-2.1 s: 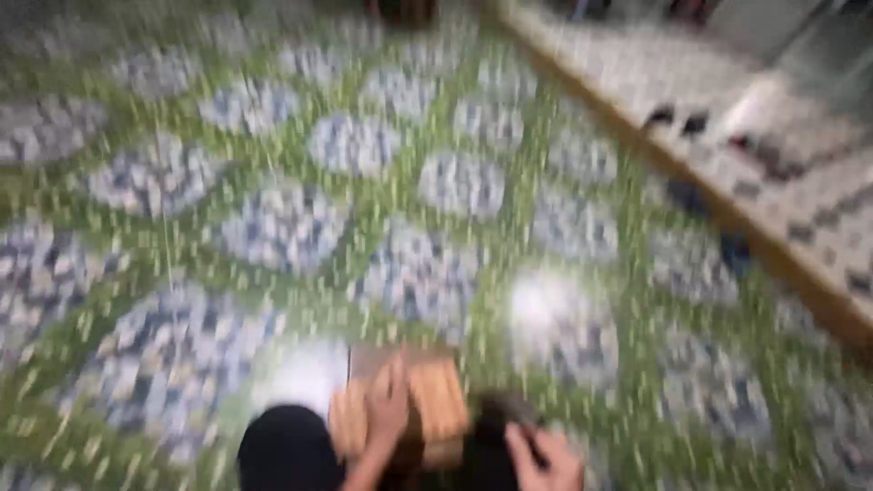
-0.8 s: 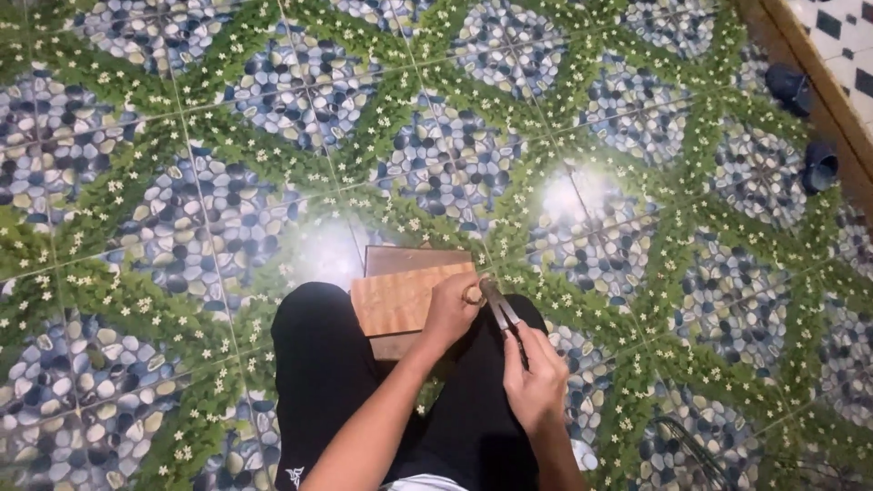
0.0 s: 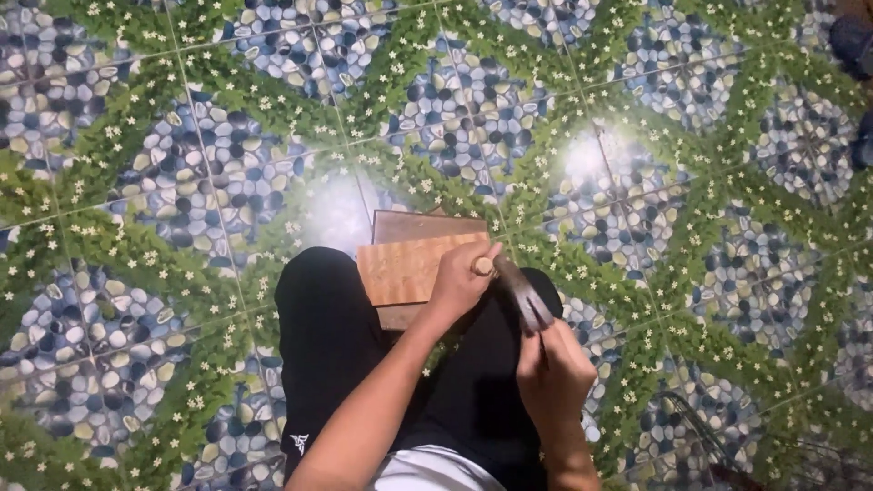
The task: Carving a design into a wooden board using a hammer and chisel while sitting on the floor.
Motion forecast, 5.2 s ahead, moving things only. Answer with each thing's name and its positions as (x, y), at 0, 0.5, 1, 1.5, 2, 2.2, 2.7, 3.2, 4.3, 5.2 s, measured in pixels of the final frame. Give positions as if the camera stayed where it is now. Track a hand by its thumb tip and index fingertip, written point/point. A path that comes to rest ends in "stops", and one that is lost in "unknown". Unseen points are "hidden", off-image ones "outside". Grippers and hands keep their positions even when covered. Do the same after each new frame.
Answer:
claw hammer with black handle: (535, 331) (566, 340) (575, 362) (574, 360) (572, 359) (570, 359) (568, 359) (556, 346) (480, 264) (450, 269)
wooden-handled chisel: (476, 266) (475, 280) (455, 273) (451, 271) (446, 276) (445, 282) (439, 287) (428, 283) (398, 259) (396, 251)
left hand: (499, 252)/(473, 271) (520, 274)/(497, 296) (495, 264)/(480, 286) (492, 260)/(474, 285) (494, 266)/(474, 291) (491, 268)/(475, 300) (477, 287)/(462, 311) (455, 286)/(433, 300) (427, 251)/(405, 267) (436, 247)/(406, 257)
right hand: (537, 327)/(528, 320) (558, 340)/(552, 345) (566, 374)/(580, 362) (568, 371)/(580, 359) (566, 368)/(576, 357) (565, 366)/(575, 356) (563, 367)/(573, 357) (548, 360)/(563, 346) (470, 262)/(472, 251) (436, 269)/(436, 261)

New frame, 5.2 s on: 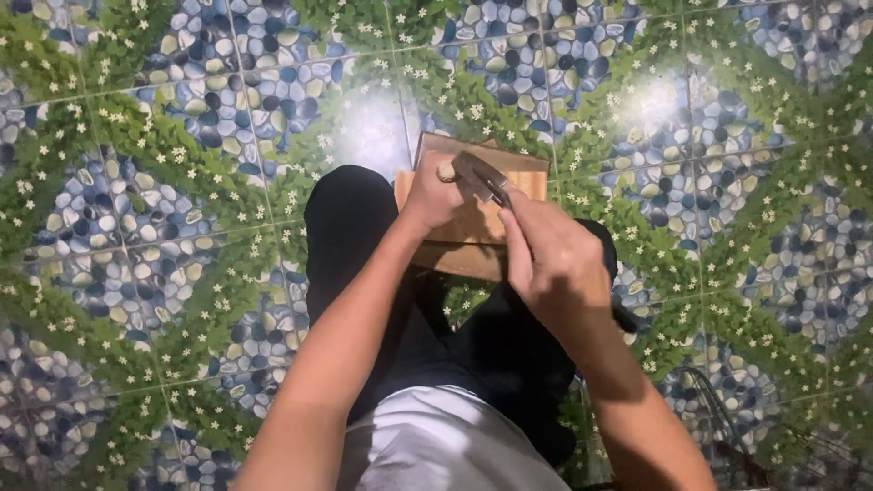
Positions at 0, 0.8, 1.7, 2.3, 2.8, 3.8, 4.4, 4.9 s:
claw hammer with black handle: (516, 214) (572, 240) (584, 271) (583, 267) (579, 262) (573, 263) (549, 223) (525, 219)
wooden-handled chisel: (443, 181) (455, 184) (424, 191) (433, 197) (416, 196) (428, 195) stops
left hand: (490, 182)/(454, 191) (490, 189)/(464, 202) (458, 183)/(435, 203) (467, 191)/(443, 209) (449, 185)/(428, 208) (461, 187)/(439, 208) (466, 191)/(443, 209) (467, 193)/(440, 209)
right hand: (499, 212)/(500, 202) (571, 250)/(572, 238) (585, 280)/(588, 270) (584, 276)/(586, 264) (580, 272)/(583, 260) (576, 271)/(579, 261) (549, 223)/(546, 213) (521, 218)/(516, 206)

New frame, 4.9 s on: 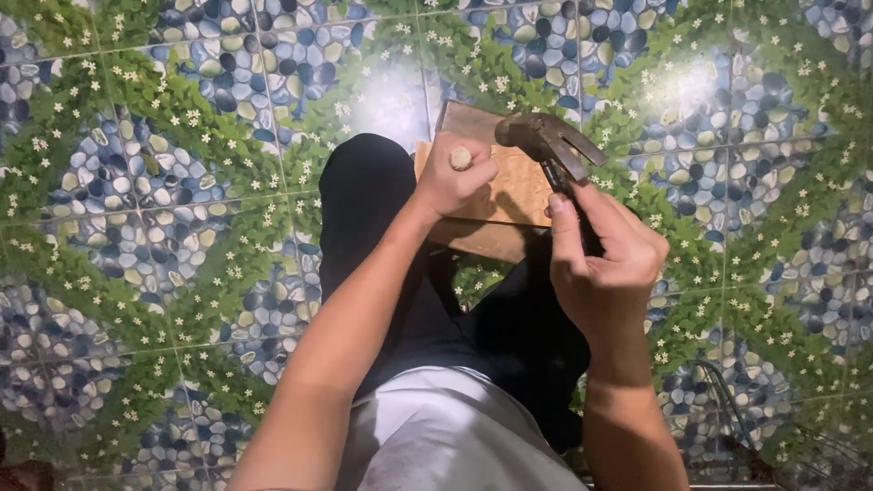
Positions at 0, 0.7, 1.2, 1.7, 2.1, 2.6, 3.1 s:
claw hammer with black handle: (566, 194) (569, 194) (572, 196) (567, 202) (525, 207) (517, 207) (532, 192)
wooden-handled chisel: (457, 168) (456, 167) (454, 169) (459, 169) (455, 165) (434, 164) (412, 163)
left hand: (494, 167)/(465, 183) (493, 162)/(468, 182) (491, 164)/(465, 183) (494, 166)/(467, 184) (501, 167)/(482, 186) (501, 167)/(480, 184) (451, 150)/(441, 180)
right hand: (561, 193)/(557, 179) (565, 193)/(564, 178) (570, 196)/(567, 184) (558, 200)/(557, 188) (522, 206)/(522, 193) (510, 203)/(513, 193) (518, 208)/(530, 186)

